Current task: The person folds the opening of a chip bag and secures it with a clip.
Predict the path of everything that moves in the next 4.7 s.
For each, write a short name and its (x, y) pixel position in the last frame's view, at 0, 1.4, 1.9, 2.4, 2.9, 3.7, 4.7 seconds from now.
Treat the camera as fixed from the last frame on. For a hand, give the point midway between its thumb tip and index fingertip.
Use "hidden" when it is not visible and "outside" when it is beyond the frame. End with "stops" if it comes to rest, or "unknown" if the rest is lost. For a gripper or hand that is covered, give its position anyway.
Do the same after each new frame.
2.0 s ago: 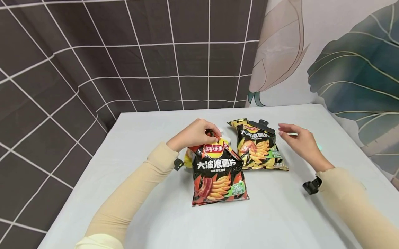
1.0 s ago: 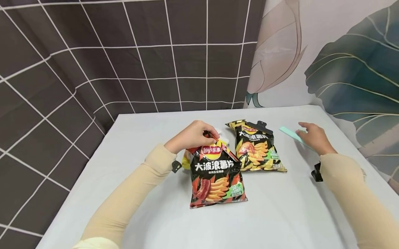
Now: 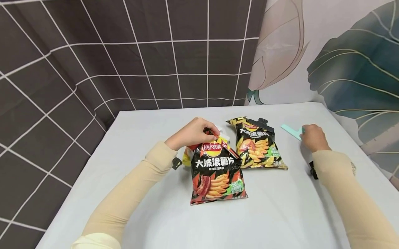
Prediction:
mint green bag clip: (299, 136) (304, 143) (300, 139) (278, 138) (255, 143) (237, 151) (233, 152)
right hand: (307, 134) (310, 131) (306, 125) (286, 121) (263, 125) (248, 138) (241, 140)

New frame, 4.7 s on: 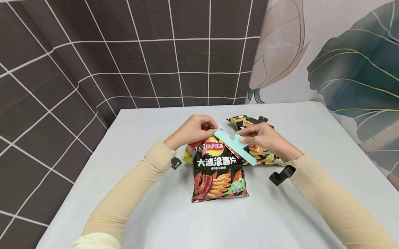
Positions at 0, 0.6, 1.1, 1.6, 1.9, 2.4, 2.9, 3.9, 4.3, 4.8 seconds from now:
red and black Lay's chip bag: (218, 170) (218, 171) (217, 171) (217, 173) (217, 173) (217, 173) (217, 172) (217, 177) (206, 171) (188, 164)
mint green bag clip: (236, 146) (232, 147) (229, 148) (228, 149) (228, 149) (227, 148) (227, 149) (227, 153) (219, 148) (201, 142)
left hand: (219, 131) (218, 129) (218, 128) (219, 129) (218, 130) (216, 131) (202, 132) (196, 146) (186, 139) (170, 129)
right hand: (242, 138) (237, 138) (234, 138) (232, 139) (231, 139) (231, 145) (233, 142) (232, 152) (223, 146) (205, 139)

